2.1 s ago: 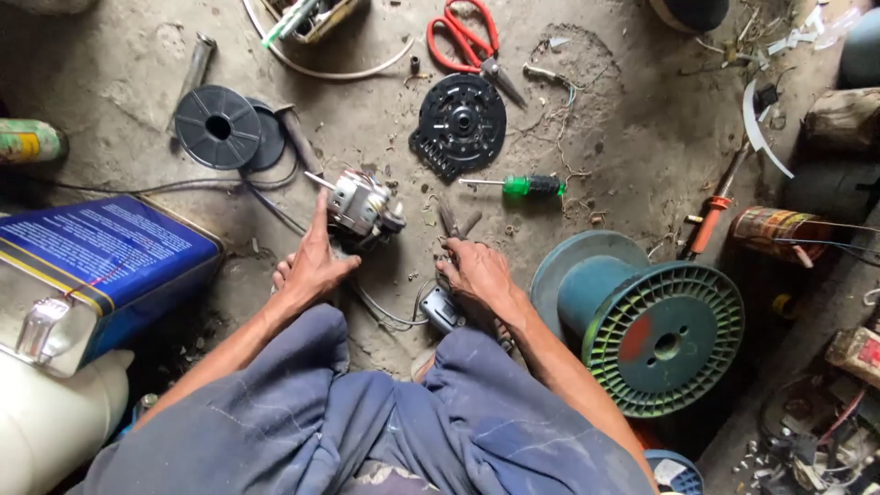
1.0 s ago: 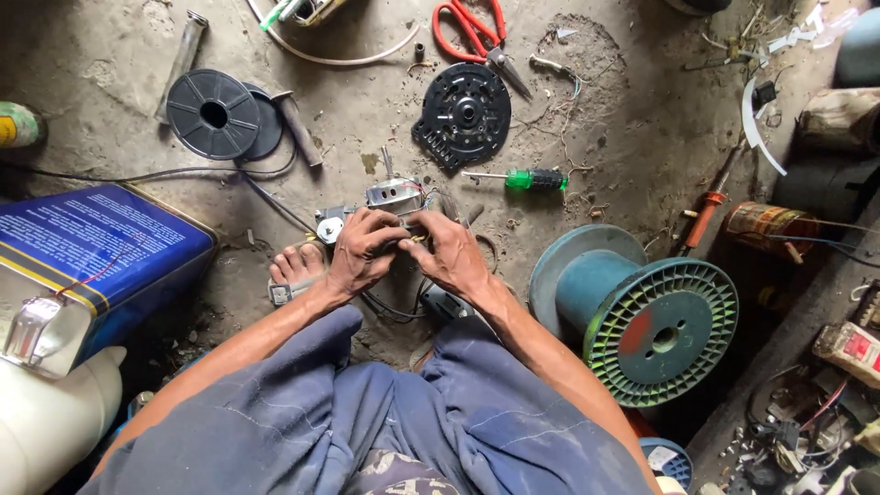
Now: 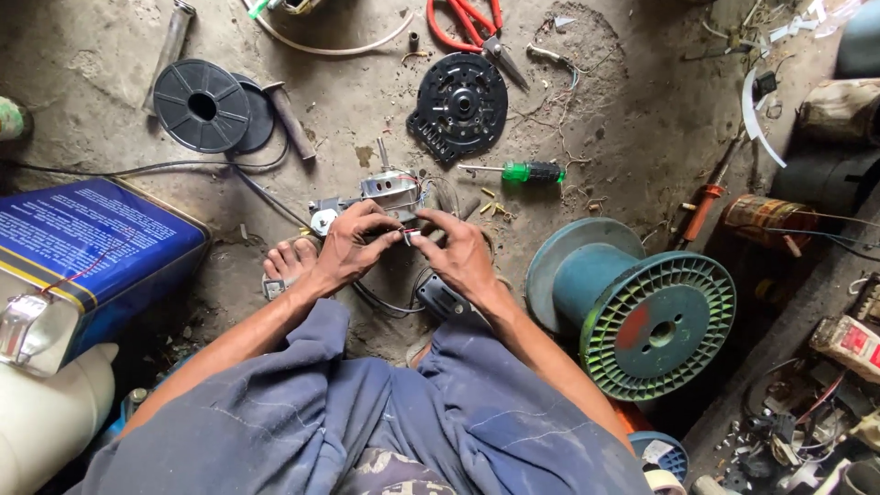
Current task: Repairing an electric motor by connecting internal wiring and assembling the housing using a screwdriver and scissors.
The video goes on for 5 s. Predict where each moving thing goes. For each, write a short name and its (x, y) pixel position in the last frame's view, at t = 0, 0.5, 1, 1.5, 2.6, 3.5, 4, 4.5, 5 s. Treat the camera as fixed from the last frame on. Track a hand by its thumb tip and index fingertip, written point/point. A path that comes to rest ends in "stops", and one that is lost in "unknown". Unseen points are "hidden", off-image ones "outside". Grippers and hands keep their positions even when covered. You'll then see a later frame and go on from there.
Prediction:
silver electric motor with wires: (388, 199) (390, 197) (409, 212) (410, 208) (407, 198) (397, 191) stops
left hand: (400, 234)/(400, 227) (395, 231)/(396, 225) (386, 220)/(387, 213) (425, 201)/(428, 183) (402, 221)/(406, 199) (403, 228)/(403, 221) (407, 230)/(410, 222) stops
right hand: (412, 242)/(413, 215) (426, 224)/(423, 217) (432, 202)/(434, 198) (457, 201)/(455, 203) (453, 225)/(452, 228) (411, 227)/(414, 216) (413, 229)/(415, 225) (426, 224)/(425, 222) (448, 220)/(450, 216)

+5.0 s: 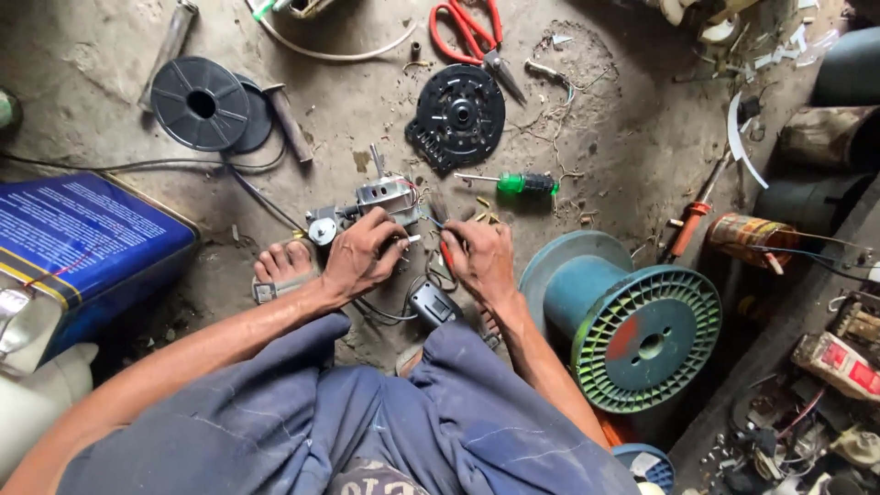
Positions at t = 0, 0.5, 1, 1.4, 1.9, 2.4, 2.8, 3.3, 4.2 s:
right hand: (442, 235)/(444, 231) (421, 257)/(414, 250) (422, 251)/(417, 247) (420, 246)/(417, 242) (416, 248)/(419, 255) (418, 246)/(418, 237) (418, 248)/(417, 244) (419, 249)/(415, 233) (419, 246)/(417, 245)

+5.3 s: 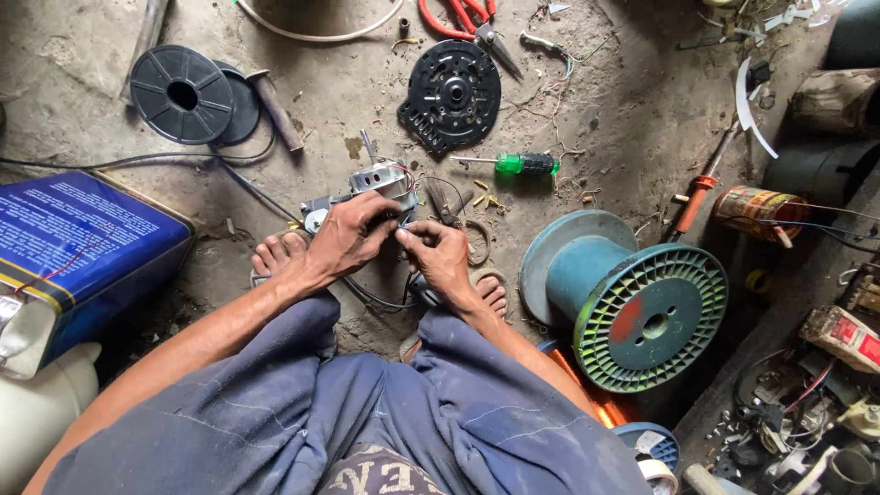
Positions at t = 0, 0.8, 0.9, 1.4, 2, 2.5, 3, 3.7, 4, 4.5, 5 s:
silver electric motor with wires: (380, 190) (381, 189) (385, 187) (393, 190) (399, 188) (403, 193) (404, 192) (395, 193) (384, 186) stops
left hand: (393, 222)/(400, 212) (390, 233)/(388, 229) (394, 235)/(391, 226) (398, 225)/(405, 221) (407, 227)/(405, 218) (399, 246)/(425, 227) (410, 230)/(430, 196) (409, 236)/(411, 223) (394, 215)/(393, 208) (387, 233)/(396, 223) (396, 231)/(406, 222)
right hand: (401, 235)/(405, 233) (401, 235)/(404, 230) (407, 231)/(409, 228) (417, 233)/(417, 230) (417, 241)/(417, 240) (426, 256)/(419, 251) (440, 243)/(429, 224) (429, 232)/(430, 222) (421, 241)/(421, 220) (411, 233)/(409, 233) (408, 172)/(416, 169)

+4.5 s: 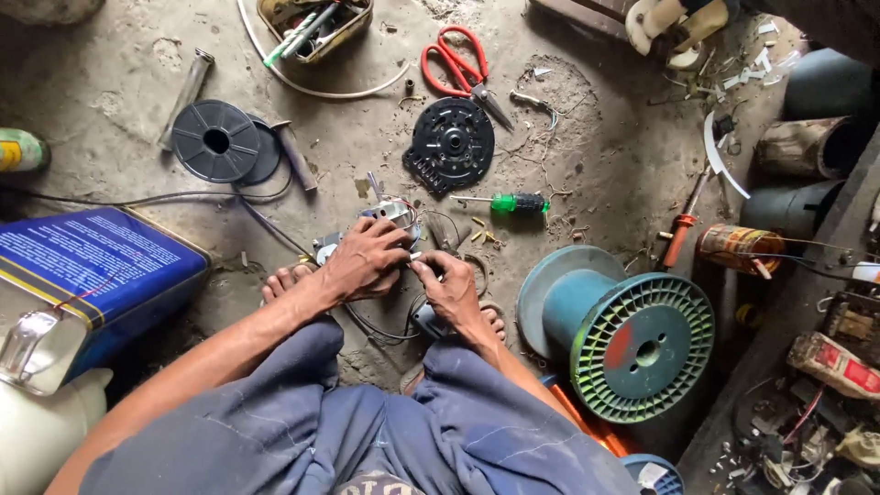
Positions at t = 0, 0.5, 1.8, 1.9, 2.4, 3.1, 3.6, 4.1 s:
silver electric motor with wires: (385, 223) (388, 220) (405, 225) (407, 223) (406, 224) (394, 223) stops
left hand: (394, 265)/(403, 256) (403, 263)/(412, 254) (411, 268)/(421, 257) (415, 267)/(423, 256) (412, 267)/(424, 255) (404, 262)/(404, 254) stops
right hand: (416, 264)/(415, 265) (414, 210)/(422, 207) (459, 259)/(460, 259) (459, 260)/(463, 259) (464, 260)/(461, 262) (426, 266)/(423, 269) (419, 266)/(418, 261) (413, 265)/(413, 258)

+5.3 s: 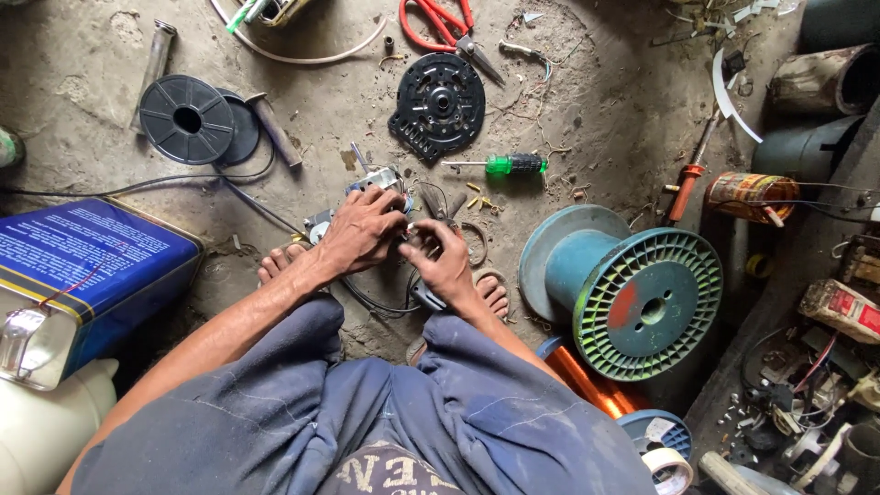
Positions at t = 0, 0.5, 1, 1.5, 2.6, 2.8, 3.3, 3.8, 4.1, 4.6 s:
left hand: (402, 232)/(397, 228) (404, 229)/(398, 228) (404, 228)/(400, 226) (399, 227)/(396, 225) (401, 230)/(397, 226) (396, 241)/(412, 205) (389, 224)/(395, 214) (368, 222)/(374, 200) (388, 227)/(390, 220) (395, 225)/(398, 223)
right hand: (399, 248)/(413, 224) (409, 236)/(409, 232) (409, 237)/(409, 231) (403, 239)/(412, 220) (406, 241)/(410, 227) (409, 231)/(410, 230) (413, 230)/(411, 239) (405, 234)/(410, 220) (402, 232)/(404, 230) (429, 182)/(423, 173)

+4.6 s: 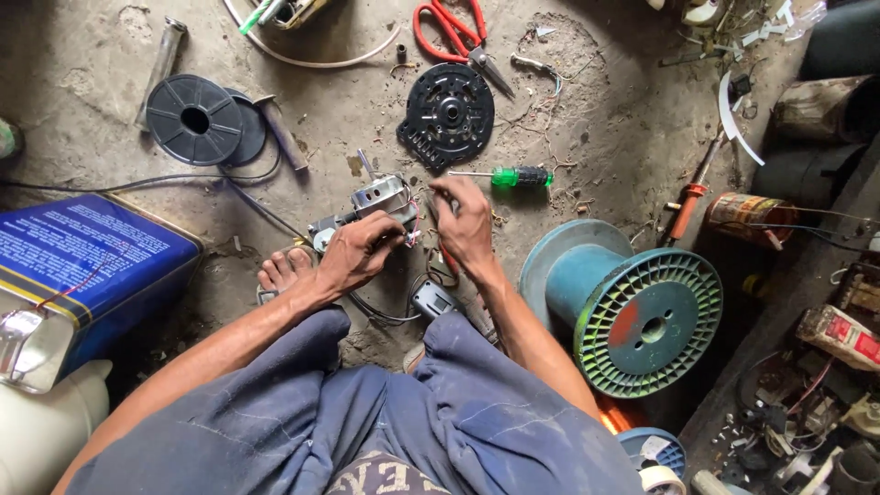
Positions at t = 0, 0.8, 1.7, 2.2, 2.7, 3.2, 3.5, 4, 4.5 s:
right hand: (434, 194)/(428, 185) (417, 201)/(417, 206) (413, 200)/(416, 200) (446, 222)/(445, 218) (430, 246)/(431, 240) (408, 245)/(405, 236) (439, 225)/(441, 221) (406, 235)/(400, 228) (411, 231)/(401, 233)

